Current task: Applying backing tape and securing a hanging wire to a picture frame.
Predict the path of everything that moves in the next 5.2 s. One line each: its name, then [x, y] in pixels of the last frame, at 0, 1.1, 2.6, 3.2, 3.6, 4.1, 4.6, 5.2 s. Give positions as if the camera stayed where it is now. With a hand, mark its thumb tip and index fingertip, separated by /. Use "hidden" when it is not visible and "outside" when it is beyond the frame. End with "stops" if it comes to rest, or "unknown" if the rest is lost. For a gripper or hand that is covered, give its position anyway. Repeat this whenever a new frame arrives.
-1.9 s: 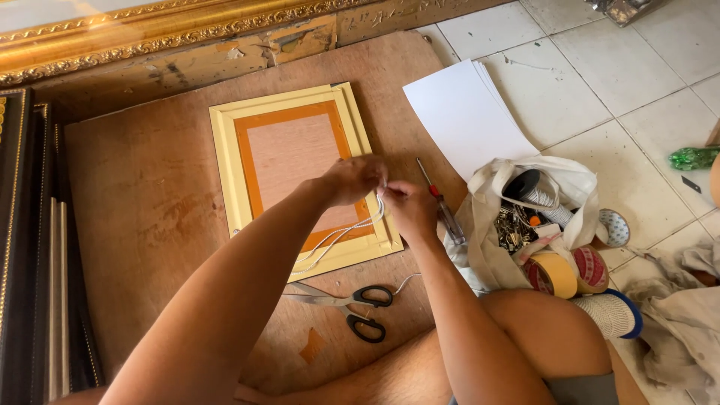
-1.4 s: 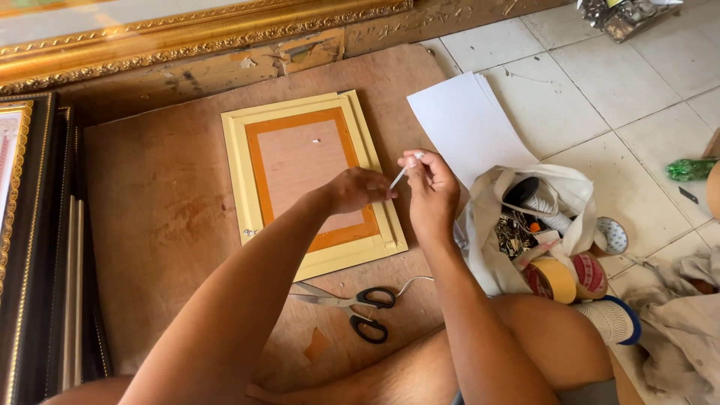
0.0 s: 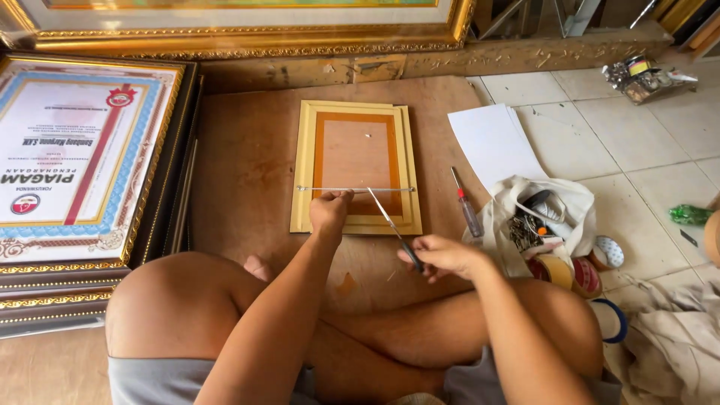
black-handled scissors: [396, 232] [357, 208] [438, 196] [452, 202] [441, 204] [437, 194] stops
white hanging cord: [356, 190] [359, 188] [371, 187] [383, 187] [358, 184] [385, 188] [388, 220] [409, 195]
left hand: [352, 193]/[346, 197] [348, 195]/[350, 200] [368, 195]/[358, 188] [377, 187]/[371, 189] [408, 182]/[410, 190] [369, 192]/[364, 183] [387, 201]/[387, 204] [437, 169]/[427, 184]
right hand: [403, 255]/[408, 259] [357, 210]/[361, 239] [432, 212]/[450, 216] [443, 216]/[458, 216] [431, 223]/[432, 217] [446, 173]/[442, 164] [419, 192]/[424, 187] [436, 175]/[437, 175]

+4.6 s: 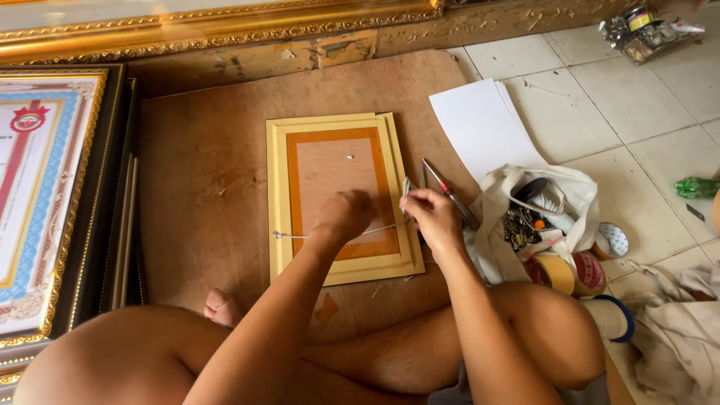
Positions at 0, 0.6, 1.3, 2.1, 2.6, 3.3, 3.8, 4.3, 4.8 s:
white hanging cord: [369, 232] [390, 201] [340, 211] [333, 213] [332, 214] [333, 213] [342, 209] [331, 214] [322, 217]
left hand: [367, 210]/[367, 211] [421, 167]/[410, 183] [405, 190]/[409, 189] [406, 189]/[411, 191] [408, 187]/[411, 180] [403, 198]/[409, 184] [409, 193]/[408, 186] [407, 186]/[412, 182] [409, 192]/[410, 187]
right hand: [401, 200]/[407, 193] [419, 180]/[420, 179] [413, 209]/[417, 214] [408, 201]/[417, 197] [410, 203]/[412, 205] [412, 201]/[414, 205] [414, 201]/[412, 203] [409, 204]/[414, 207] [411, 197]/[412, 198]

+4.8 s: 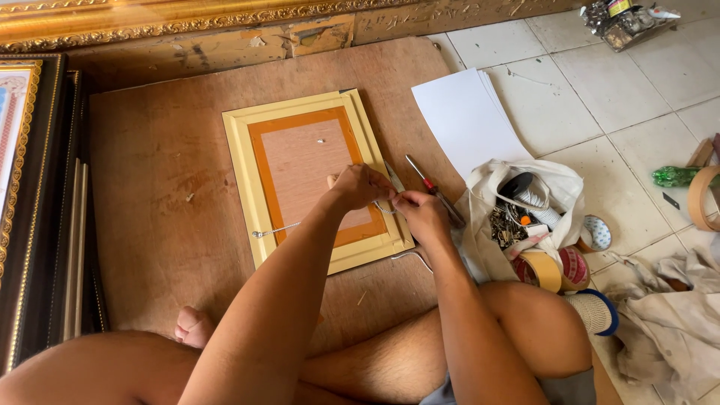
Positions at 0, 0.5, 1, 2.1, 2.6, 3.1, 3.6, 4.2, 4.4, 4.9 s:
white hanging cord: [296, 225] [300, 224] [303, 222] [303, 222] [310, 221] [301, 224] [306, 223] stops

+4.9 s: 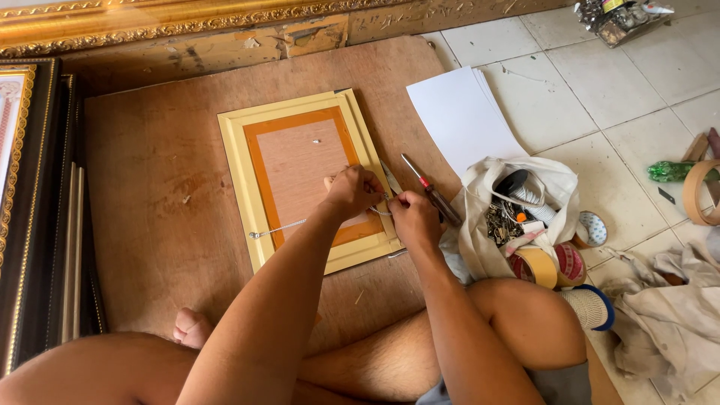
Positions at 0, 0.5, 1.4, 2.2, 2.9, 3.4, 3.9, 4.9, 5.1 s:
white hanging cord: [302, 222] [301, 223] [313, 219] [302, 224] [297, 226] [299, 227] [324, 217] [285, 227] [286, 226]
left hand: [381, 203]/[379, 194] [378, 205]/[381, 192] [390, 200]/[385, 193] [379, 200]/[383, 191] [383, 198]/[383, 194] [390, 202]/[386, 190] [370, 200]/[370, 185] [370, 196]/[364, 197] [375, 198]/[366, 196]

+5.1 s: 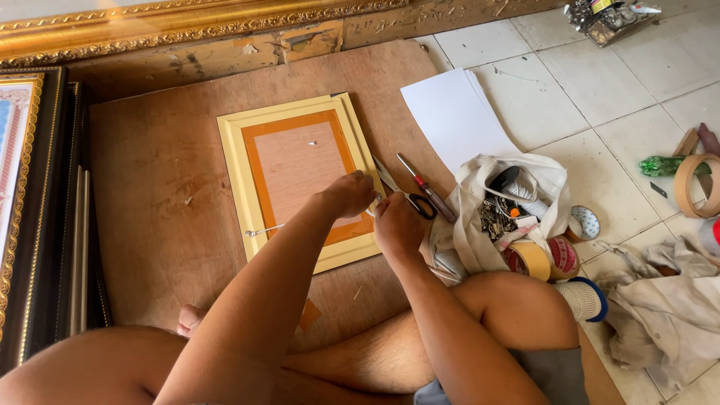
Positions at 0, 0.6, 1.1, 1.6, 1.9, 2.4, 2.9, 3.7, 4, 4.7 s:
white hanging cord: [281, 226] [284, 226] [298, 222] [316, 213] [318, 215] [316, 215] [308, 219] [296, 223] stops
left hand: [370, 198]/[361, 196] [374, 198]/[363, 194] [371, 200]/[366, 189] [372, 199]/[371, 192] [375, 199]/[374, 193] [377, 199]/[373, 191] [376, 199]/[379, 193] [379, 195]/[378, 195] [378, 194]/[378, 198] [376, 192]/[370, 197]

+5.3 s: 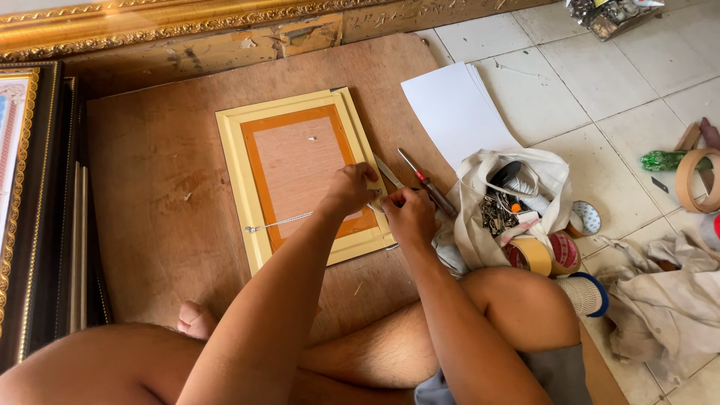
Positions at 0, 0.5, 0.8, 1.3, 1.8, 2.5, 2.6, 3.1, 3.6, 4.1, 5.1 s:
left hand: [376, 199]/[375, 184] [377, 199]/[375, 186] [378, 198]/[376, 187] [377, 197]/[383, 189] [379, 191]/[378, 192] [374, 179]/[369, 183] [377, 179]/[369, 184] [377, 182]/[371, 184] [381, 197]/[374, 185] [369, 195]/[370, 185] [374, 193]/[379, 187]

